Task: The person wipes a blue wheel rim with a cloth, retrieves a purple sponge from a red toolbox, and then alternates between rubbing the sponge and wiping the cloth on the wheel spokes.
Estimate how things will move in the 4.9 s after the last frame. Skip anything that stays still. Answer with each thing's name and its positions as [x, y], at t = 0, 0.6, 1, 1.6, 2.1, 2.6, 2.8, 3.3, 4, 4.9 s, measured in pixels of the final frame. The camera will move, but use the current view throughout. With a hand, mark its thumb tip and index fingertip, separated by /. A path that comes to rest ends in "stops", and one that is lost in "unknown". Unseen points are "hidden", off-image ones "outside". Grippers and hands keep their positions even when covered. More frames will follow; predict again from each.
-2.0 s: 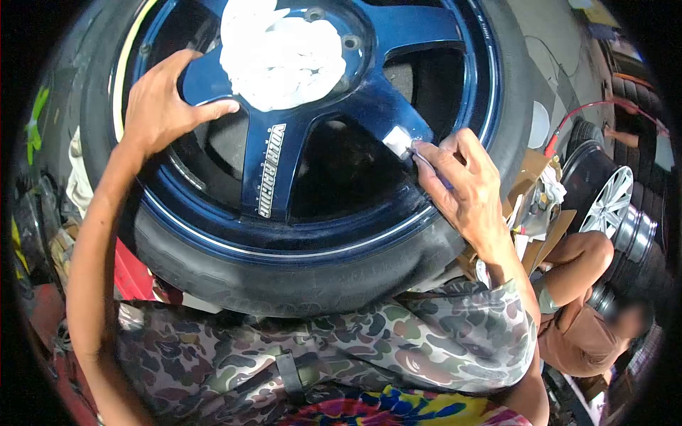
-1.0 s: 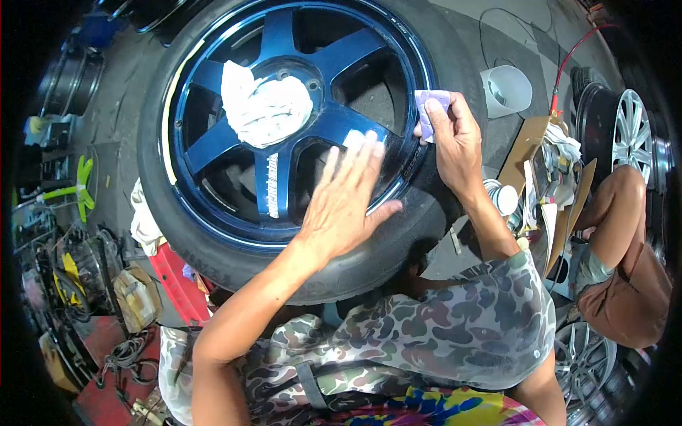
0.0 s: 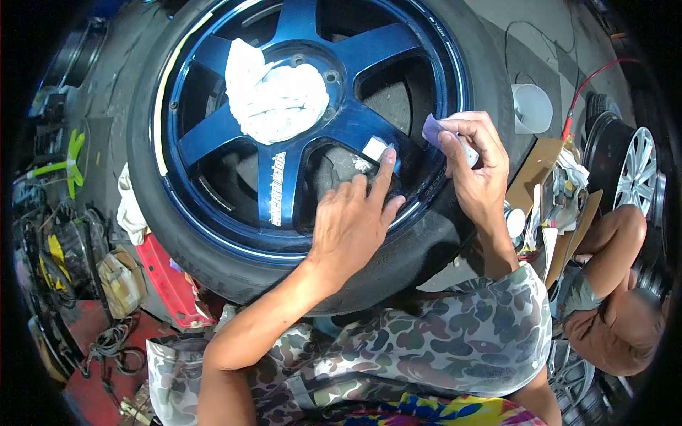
purple sanding sponge: [439, 133] [429, 154] [418, 158] [435, 148] [431, 143] [428, 137] [432, 135] [432, 135] [426, 144] [405, 142]
left hand: [394, 199]/[381, 148] [396, 144]/[392, 136] [388, 141]/[390, 133] [365, 136]/[350, 157] [412, 159]/[388, 183] [388, 138]/[377, 185] [390, 135]/[383, 179] [405, 153]/[389, 189] [386, 152]/[391, 175] [227, 93]/[211, 98]
right hand: [443, 133]/[443, 127] [435, 143]/[434, 141] [424, 163]/[418, 146] [422, 144]/[425, 129] [415, 141]/[419, 138] [411, 131]/[416, 132] [416, 127]/[421, 130] [415, 127]/[419, 129] [409, 140]/[416, 140] [388, 143]/[412, 143]

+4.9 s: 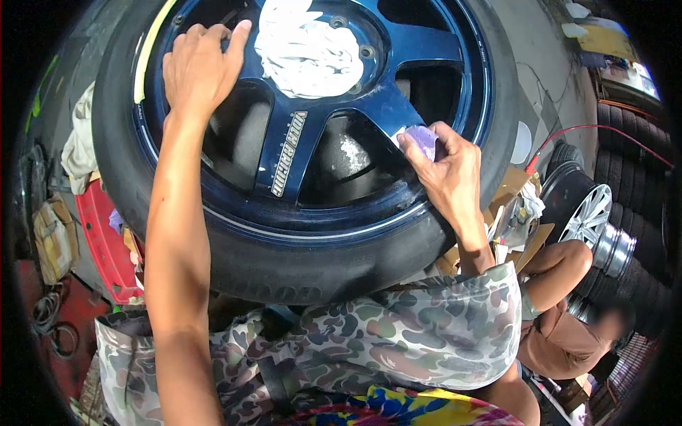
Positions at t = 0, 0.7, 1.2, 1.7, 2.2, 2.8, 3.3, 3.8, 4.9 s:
purple sanding sponge: [420, 141] [421, 138] [421, 136] [425, 132] [427, 130] [433, 142] [429, 129] [433, 128] [438, 136]
right hand: [406, 137]/[424, 143] [403, 133]/[422, 145] [406, 130]/[423, 143] [405, 128]/[422, 141] [410, 127]/[425, 138] [415, 136]/[430, 146] [414, 127]/[432, 136] [416, 127]/[434, 135] [422, 135]/[439, 137]

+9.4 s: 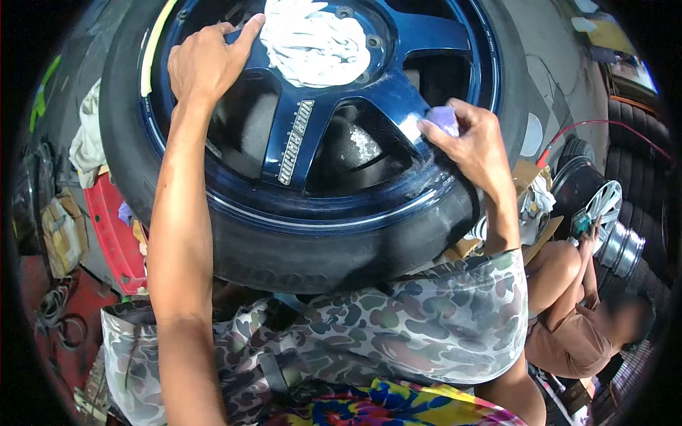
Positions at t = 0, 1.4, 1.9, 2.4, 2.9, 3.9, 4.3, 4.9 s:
purple sanding sponge: [442, 120] [438, 124] [497, 139] [476, 146] [428, 155] [416, 147] stops
left hand: [265, 23]/[225, 25] [263, 25]/[223, 26] [407, 131]/[399, 75] [425, 166]/[411, 103] [393, 172]/[406, 126] [342, 106]/[347, 86] stops
right hand: [424, 123]/[442, 126] [423, 118]/[443, 123] [487, 124]/[488, 134] [466, 144]/[473, 139] [424, 166]/[427, 135] [423, 161]/[415, 131] [422, 151]/[413, 124] [423, 149]/[415, 124]

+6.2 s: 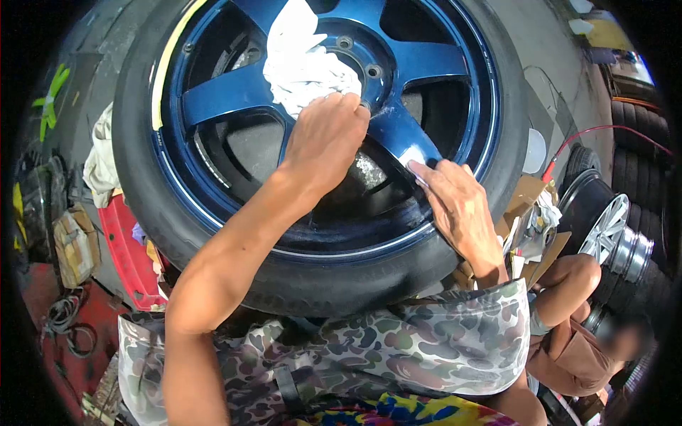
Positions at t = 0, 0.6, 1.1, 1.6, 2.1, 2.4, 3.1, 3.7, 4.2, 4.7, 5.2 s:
purple sanding sponge: [420, 179] [414, 163] [410, 172] [409, 175] [405, 174] [415, 161] [414, 160] [409, 173] [409, 175] [415, 163] [428, 172]
right hand: [428, 186]/[416, 162] [422, 178]/[408, 152] [422, 185]/[410, 158] [425, 191]/[409, 166] [425, 183]/[408, 158] [427, 176]/[418, 148] [427, 172]/[414, 150] [418, 180]/[409, 156] [424, 188]/[411, 165] [424, 178]/[415, 155] [441, 183]/[430, 162]

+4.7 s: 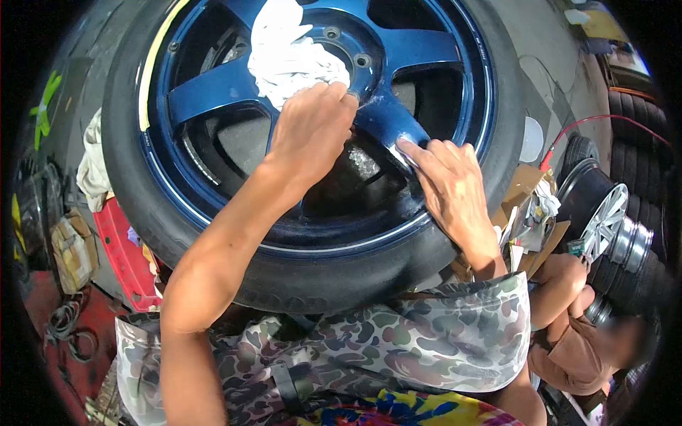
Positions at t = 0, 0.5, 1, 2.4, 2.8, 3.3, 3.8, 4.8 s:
purple sanding sponge: [406, 152] [421, 161] [409, 152] [421, 163] stops
right hand: [416, 168]/[406, 143] [434, 172]/[422, 151] [426, 167]/[413, 144] [436, 174]/[422, 154] [433, 171]/[420, 150] stops

